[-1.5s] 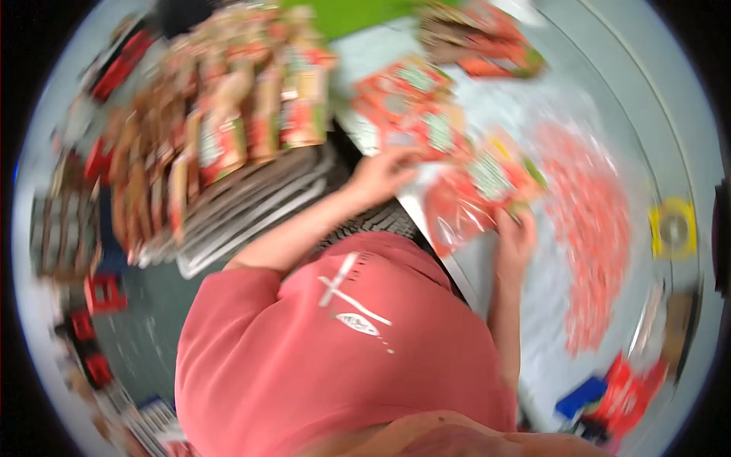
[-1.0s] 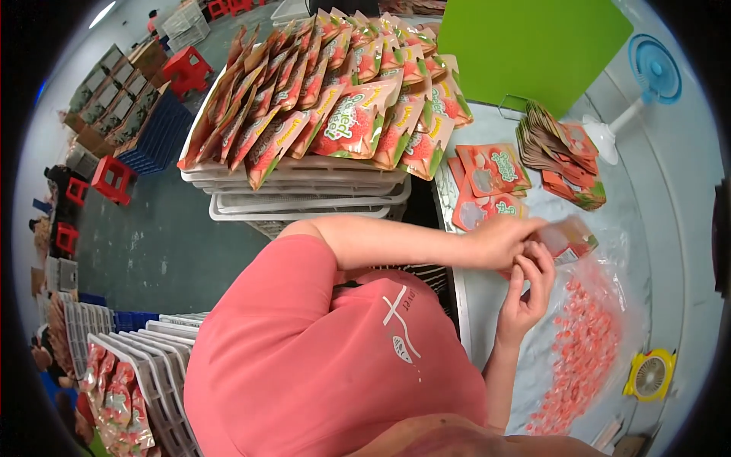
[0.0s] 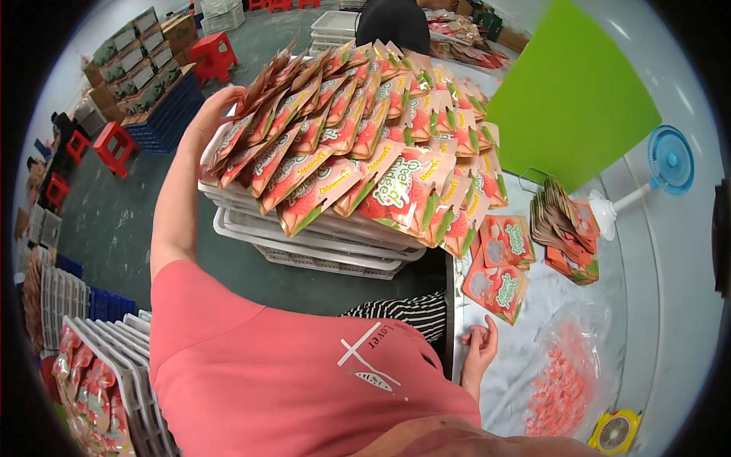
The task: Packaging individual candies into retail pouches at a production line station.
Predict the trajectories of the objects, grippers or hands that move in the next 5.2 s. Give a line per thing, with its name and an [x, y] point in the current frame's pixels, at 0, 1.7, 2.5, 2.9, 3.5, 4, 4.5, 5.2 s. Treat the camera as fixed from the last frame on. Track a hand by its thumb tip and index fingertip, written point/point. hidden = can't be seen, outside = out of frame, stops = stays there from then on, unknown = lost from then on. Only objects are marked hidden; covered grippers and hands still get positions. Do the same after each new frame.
orange candy pouch: [496, 287] [491, 280] [483, 308] [487, 319] [476, 333] [466, 337] [462, 325] [456, 328]
left hand: [236, 90]/[245, 88] [251, 63]/[254, 49] [456, 297]/[467, 282] [468, 303]/[482, 292] [450, 298]/[469, 285] [476, 356]/[468, 349] [458, 349]/[453, 348] [459, 362]/[454, 359]
right hand: [477, 329]/[487, 316] [502, 304]/[513, 298] [505, 328]/[520, 322] [501, 344]/[508, 344] [490, 368]/[485, 366] [470, 359]/[467, 359] [460, 364]/[467, 358] [458, 368]/[455, 359]

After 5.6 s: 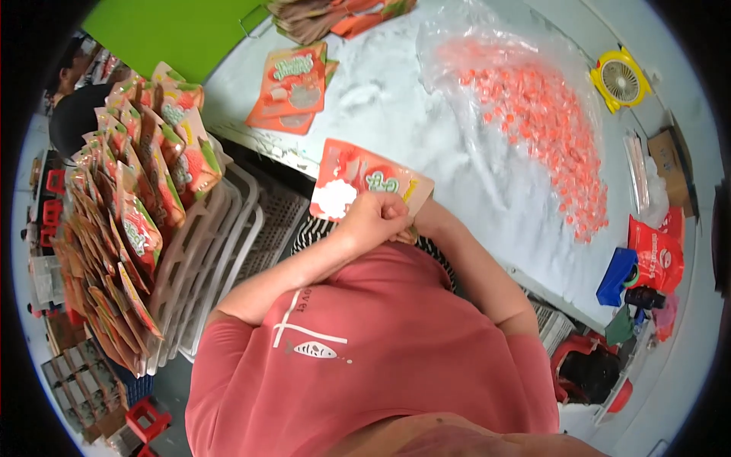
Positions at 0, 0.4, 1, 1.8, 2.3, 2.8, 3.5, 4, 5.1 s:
orange candy pouch: [368, 186] [374, 191] [394, 232] [367, 216] [359, 226] [353, 229] [349, 232] stops
bunch of wrapped orange candies: hidden hidden hidden [468, 148] [453, 138] [436, 127] [400, 119] [402, 116] [389, 115]
left hand: [410, 218]/[406, 220] [409, 231]/[414, 207] [395, 239]/[394, 224] [352, 204]/[357, 199] [345, 219]/[351, 215] [337, 223]/[344, 220] [334, 226]/[341, 223] stops
right hand: [387, 213]/[384, 213] [380, 218]/[371, 203] [453, 214]/[441, 210] [491, 173]/[498, 143] [438, 173]/[445, 145] [456, 156]/[462, 131] [435, 156]/[433, 140] [419, 124]/[421, 107] [402, 128]/[403, 103]

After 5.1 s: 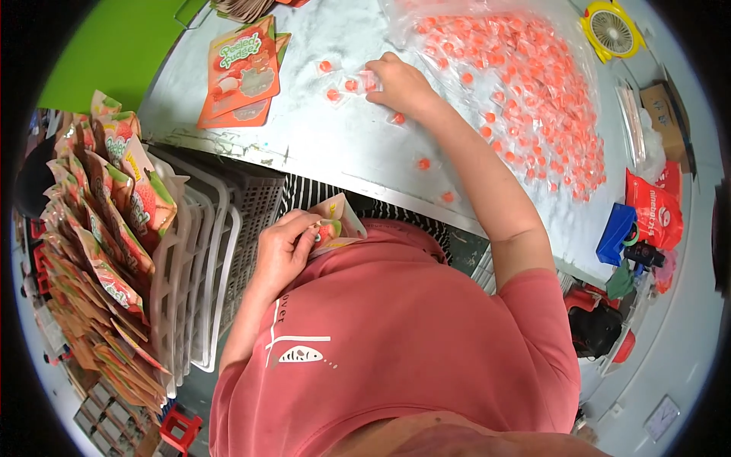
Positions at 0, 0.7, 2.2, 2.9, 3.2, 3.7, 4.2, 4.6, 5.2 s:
bunch of wrapped orange candies: [356, 83] [338, 88] [338, 88] [338, 88] [354, 99] stops
right hand: [373, 95]/[371, 67] [421, 77]/[420, 64] [425, 144]/[434, 120] [368, 96]/[390, 67] [388, 98]/[395, 77] [494, 156]/[502, 140] [475, 185]/[480, 174] [473, 181]/[479, 168] [436, 148]/[453, 127]

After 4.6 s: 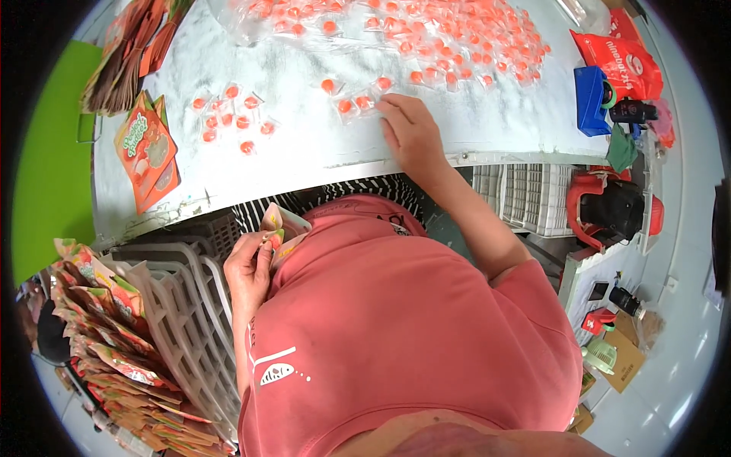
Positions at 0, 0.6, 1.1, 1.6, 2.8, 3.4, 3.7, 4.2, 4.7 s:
orange candy pouch: [281, 232] [279, 232] [278, 232] [282, 231] [278, 239] [233, 232] [215, 211] [192, 158] [198, 153]
bunch of wrapped orange candies: [232, 117] [232, 117] [232, 117] [232, 117] [257, 119] [234, 118] [227, 113] [194, 111] [199, 111]
left hand: [268, 241]/[270, 236] [267, 244]/[269, 239] [266, 242]/[268, 238] [268, 242]/[270, 237] [267, 253]/[267, 243] [214, 243]/[212, 238] [202, 225]/[196, 215] [185, 166]/[181, 153] [186, 161]/[181, 149]
right hand: [389, 119]/[385, 103] [334, 110]/[338, 80] [413, 91]/[407, 72] [455, 98]/[452, 81] [296, 159]/[282, 104] [275, 126]/[263, 115] [273, 114]/[262, 105] [189, 106]/[185, 105] [218, 124]/[212, 118]

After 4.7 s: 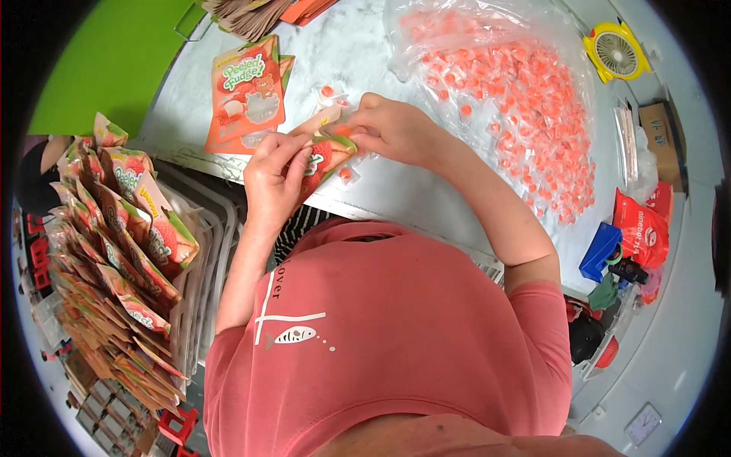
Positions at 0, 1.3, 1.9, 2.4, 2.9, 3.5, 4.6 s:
orange candy pouch: [321, 151] [325, 151] [330, 154] [324, 155] [261, 157] [265, 154] [296, 160]
bunch of wrapped orange candies: [343, 114] [356, 120] [337, 100] [354, 113] [337, 133] [357, 136] [378, 118]
left hand: [305, 149]/[307, 136] [314, 151]/[314, 138] [320, 152]/[321, 140] [301, 157]/[300, 144] [246, 176]/[238, 159] [248, 174]/[240, 156] [278, 169]/[272, 151]
right hand: [352, 138]/[346, 126] [356, 75]/[342, 81] [342, 83]/[333, 90] [367, 73]/[350, 57] [317, 141]/[309, 99] [337, 189]/[318, 156] [361, 122]/[361, 114]

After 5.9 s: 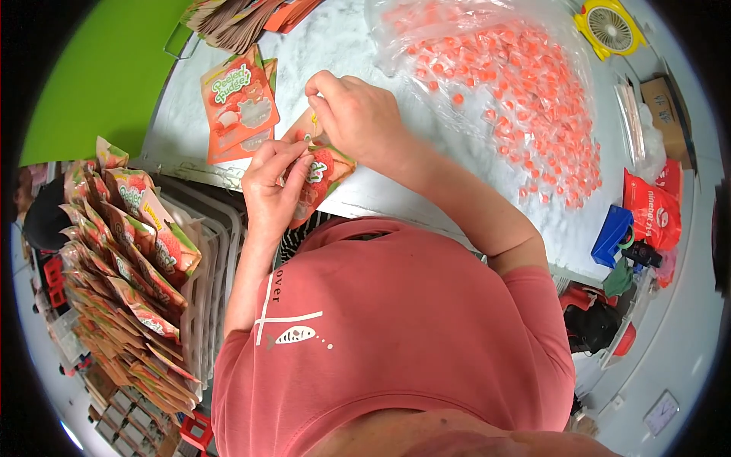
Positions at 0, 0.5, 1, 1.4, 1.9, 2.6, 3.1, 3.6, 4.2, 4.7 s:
orange candy pouch: [320, 163] [312, 155] [262, 160] [268, 159] [301, 149] [315, 157] [323, 159] [212, 174] [232, 178] [294, 158]
bunch of wrapped orange candies: hidden hidden [317, 129] [314, 112] [309, 80] hidden hidden hidden hidden hidden
left hand: [307, 159]/[308, 145] [300, 158]/[296, 141] [243, 176]/[234, 164] [250, 179]/[242, 165] [284, 154]/[277, 139] [302, 161]/[297, 146] [296, 173]/[293, 159] [193, 197]/[188, 191] [212, 204]/[208, 197] [270, 176]/[262, 162]
right hand: [317, 96]/[318, 92] [326, 94]/[307, 84] [334, 127]/[335, 99] [320, 134]/[312, 122] [299, 79]/[300, 66] [329, 130]/[334, 117] [376, 156]/[362, 145] [321, 188]/[307, 168] [352, 148]/[348, 126] [395, 219]/[383, 200]

